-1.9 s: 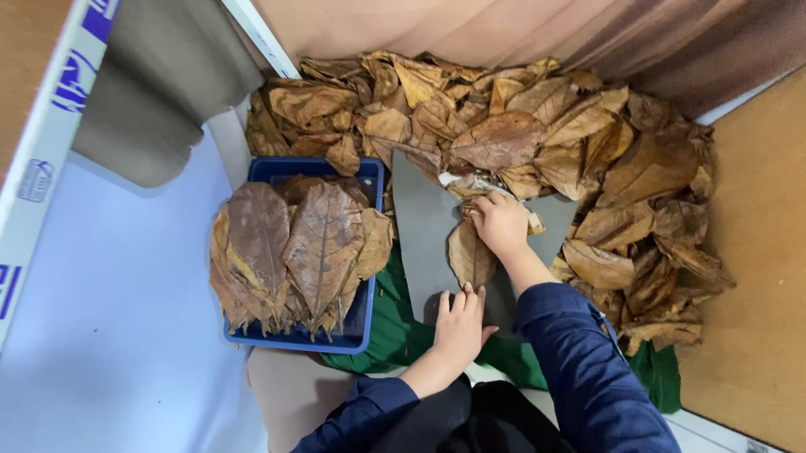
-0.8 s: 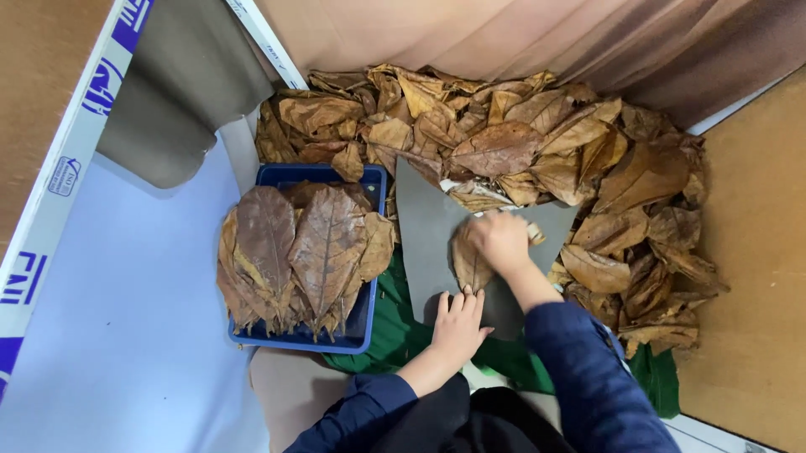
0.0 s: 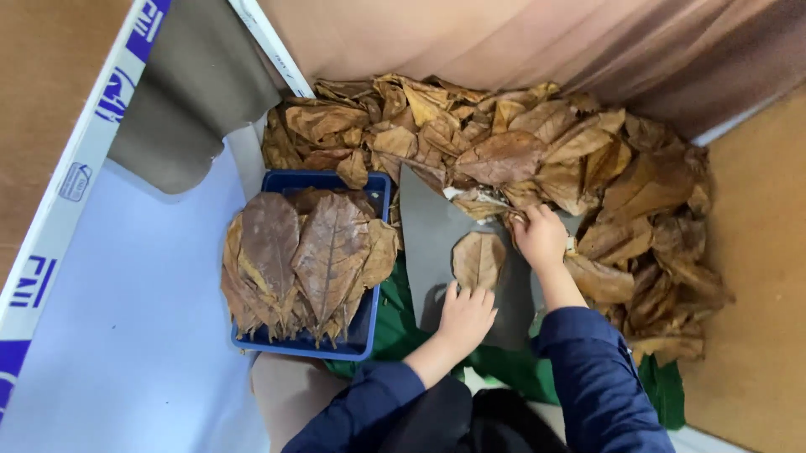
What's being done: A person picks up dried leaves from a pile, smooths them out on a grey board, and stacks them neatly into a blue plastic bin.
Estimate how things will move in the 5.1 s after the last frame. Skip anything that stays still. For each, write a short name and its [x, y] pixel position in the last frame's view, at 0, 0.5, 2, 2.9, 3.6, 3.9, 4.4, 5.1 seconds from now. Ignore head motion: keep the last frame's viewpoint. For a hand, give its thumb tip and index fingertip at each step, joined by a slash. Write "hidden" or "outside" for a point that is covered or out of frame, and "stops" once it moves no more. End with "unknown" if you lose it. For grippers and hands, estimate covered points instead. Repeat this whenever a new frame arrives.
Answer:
crumpled stained wiping cloth: [529, 229] [558, 298] [501, 266] [521, 309] [514, 307] [516, 310] [547, 315] [523, 303]
small oval dried leaf: [479, 262] [509, 263] [475, 272] [468, 269] [281, 245] stops
glossy reddish-brown dried leaf: [650, 185] [650, 185] [650, 185] [650, 185] [650, 185] [650, 185] [649, 183] [482, 280]
left hand: [496, 310]/[489, 293] [488, 277]/[483, 277] [477, 337]/[475, 306] [463, 272]/[449, 272] [352, 227]/[352, 235] [571, 239]/[575, 234] [610, 228]/[618, 208] [469, 356]/[476, 332]
right hand: [516, 223]/[524, 217] [558, 289]/[563, 278] [484, 262]/[474, 271] [524, 308]/[531, 288] [490, 314]/[484, 289] [491, 318]/[491, 296] [493, 311]/[498, 306] [522, 301]/[526, 284]

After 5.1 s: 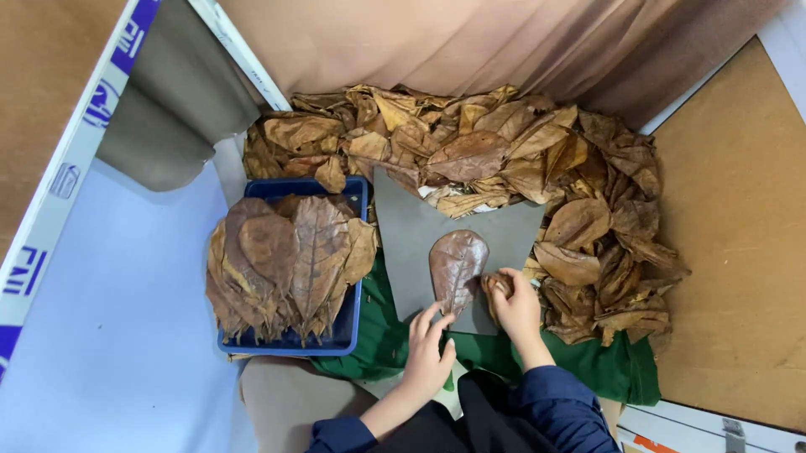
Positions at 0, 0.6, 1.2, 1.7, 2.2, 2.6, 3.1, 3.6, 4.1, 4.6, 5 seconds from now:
crumpled stained wiping cloth: [499, 289] [479, 232] [468, 233] [464, 254] [463, 277] [496, 217] [512, 289] [504, 295] [496, 287] [478, 230] [460, 261]
glossy reddish-brown dried leaf: [457, 268] [450, 271] [447, 273] [448, 266] [449, 258] [451, 263] [454, 261] [460, 241] [446, 262] [443, 262] [442, 255]
left hand: [449, 341]/[455, 317] [454, 349]/[449, 313] [456, 348]/[449, 312] [458, 348]/[450, 312] [457, 346]/[450, 310] [461, 327]/[451, 317] [470, 297]/[465, 301] [457, 277]/[454, 280] [441, 312]/[428, 312] [449, 337]/[436, 305] [449, 338]/[436, 307]
right hand: [497, 288]/[501, 272] [462, 228]/[465, 219] [446, 230]/[446, 226] [440, 255]/[441, 254] [440, 286]/[438, 278] [492, 208]/[495, 201] [509, 281]/[513, 274] [501, 287]/[504, 277] [496, 285]/[498, 271] [462, 222]/[464, 216] [439, 267]/[434, 262]

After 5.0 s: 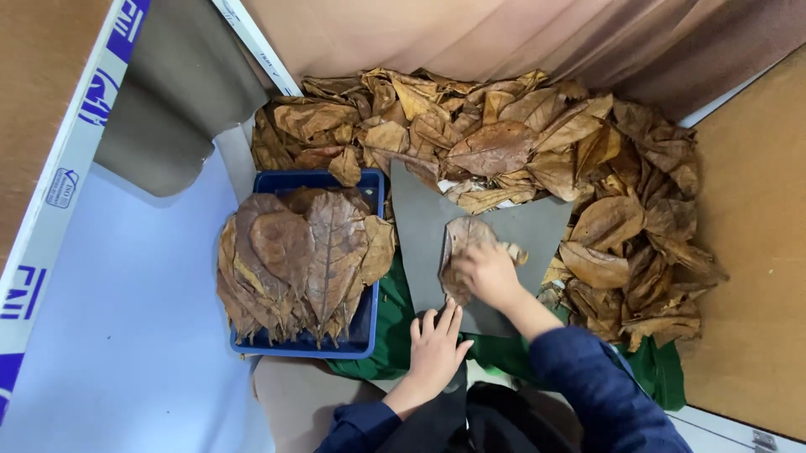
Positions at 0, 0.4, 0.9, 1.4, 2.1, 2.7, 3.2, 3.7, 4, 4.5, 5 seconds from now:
crumpled stained wiping cloth: [484, 262] [492, 259] [459, 223] [473, 261] [476, 270] [483, 274] [490, 260] [493, 233] [495, 261] [479, 270] [477, 246]
glossy reddish-brown dried leaf: [465, 255] [462, 260] [457, 270] [462, 252] [465, 247] [467, 250] [462, 257] [463, 262] [464, 256] [466, 249] [460, 261]
left hand: [470, 342]/[457, 309] [470, 343]/[457, 308] [468, 341]/[456, 308] [468, 342]/[457, 309] [470, 341]/[457, 306] [469, 340]/[458, 307] [466, 341]/[458, 306] [462, 338]/[459, 307] [462, 338]/[458, 306] [454, 337]/[458, 305] [446, 312]/[449, 304]
right hand: [460, 267]/[455, 262] [476, 257]/[471, 263] [431, 221]/[433, 213] [444, 265]/[444, 262] [448, 277]/[446, 268] [455, 282]/[453, 274] [470, 261]/[464, 262] [475, 227]/[472, 221] [478, 257]/[479, 264] [452, 277]/[450, 268] [471, 241]/[473, 230]

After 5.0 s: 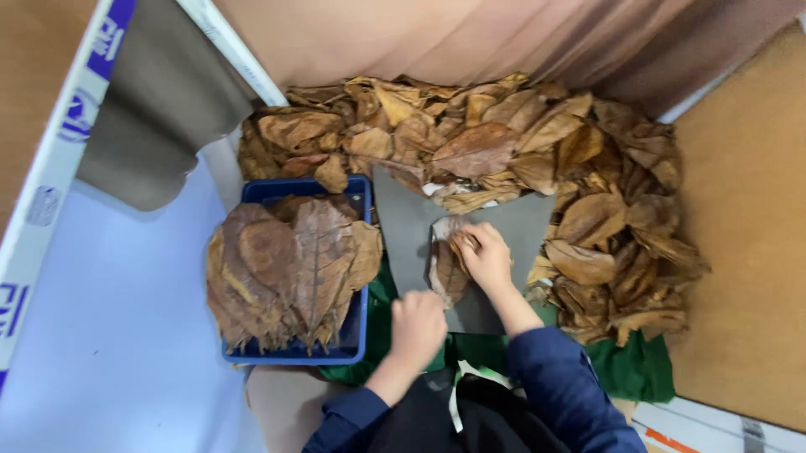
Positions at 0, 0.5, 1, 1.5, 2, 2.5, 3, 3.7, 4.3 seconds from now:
crumpled stained wiping cloth: [463, 245] [493, 296] [487, 296] [483, 293] [487, 294] [526, 287] [487, 260] [479, 220] [471, 232]
glossy reddish-brown dried leaf: [448, 262] [447, 251] [202, 223] [267, 254] stops
mottled pinkish-brown dried leaf: [476, 151] [476, 151] [476, 151] [476, 151] [483, 146] [462, 262] [456, 260] [457, 264] [456, 267]
left hand: [436, 312]/[439, 305] [427, 264]/[417, 269] [238, 258]/[234, 264] [411, 187]/[408, 184] [455, 149]/[446, 153] [449, 298]/[441, 284] [471, 341]/[460, 308] stops
right hand: [458, 241]/[460, 230] [494, 298]/[490, 282] [487, 297]/[484, 285] [468, 298]/[471, 284] [473, 294]/[472, 283] [524, 282]/[524, 270] [463, 256]/[461, 250] [454, 220]/[456, 217] [446, 239]/[445, 237]

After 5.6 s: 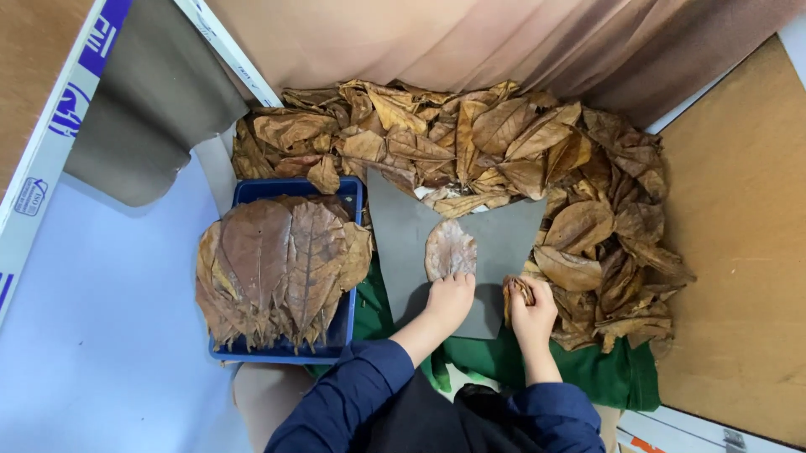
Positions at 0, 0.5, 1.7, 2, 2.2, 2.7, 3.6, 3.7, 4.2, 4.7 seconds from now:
crumpled stained wiping cloth: [516, 294] [513, 290] [474, 252] [474, 252] [474, 285] [483, 261] [482, 262] [483, 235] [475, 269] [470, 285]
mottled pinkish-brown dried leaf: [451, 254] [455, 273] [453, 274] [453, 275] [454, 266] [453, 270] [453, 270] [454, 274] [453, 270] [455, 265]
left hand: [466, 286]/[464, 288] [436, 297]/[429, 290] [467, 358]/[459, 318] [467, 357]/[460, 318] stops
right hand: [513, 285]/[518, 277] [512, 282]/[515, 274] [455, 249]/[452, 251] [467, 239]/[458, 253] [454, 295]/[448, 288] [472, 252]/[472, 274] [457, 261]/[459, 270] [457, 232]/[458, 227] [451, 274]/[450, 275] [449, 301]/[443, 292]

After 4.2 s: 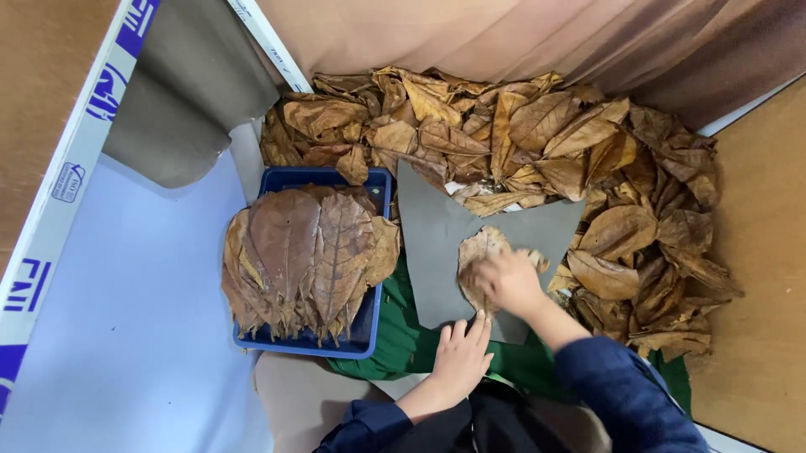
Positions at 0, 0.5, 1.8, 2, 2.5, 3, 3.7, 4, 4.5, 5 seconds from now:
crumpled stained wiping cloth: [506, 269] [501, 286] [536, 305] [530, 301] [503, 299] [508, 299] stops
mottled pinkish-brown dried leaf: [482, 268] [485, 263] [353, 249] [282, 243] [263, 251] stops
long brown dried leaf: hidden hidden hidden hidden hidden hidden [588, 88] [487, 143] [510, 154] [515, 116]
dark purplish dried leaf: hidden hidden hidden hidden hidden hidden [646, 75] [571, 128] [565, 143] [565, 143]
yellow dried leaf: hidden hidden hidden hidden hidden hidden hidden [540, 85] [549, 99] [549, 99]
left hand: [490, 353]/[487, 318] [491, 353]/[487, 319] [361, 283]/[358, 274] [262, 292]/[265, 288] [397, 210]/[400, 218] [533, 152]/[553, 119] [555, 108]/[539, 106] [472, 64]/[477, 54] [523, 149]/[507, 119] [493, 92]/[488, 96]
right hand: [480, 273]/[480, 274] [477, 301]/[472, 291] [537, 294]/[540, 287] [528, 294]/[532, 286] [486, 304]/[491, 292] [487, 301]/[494, 288] stops

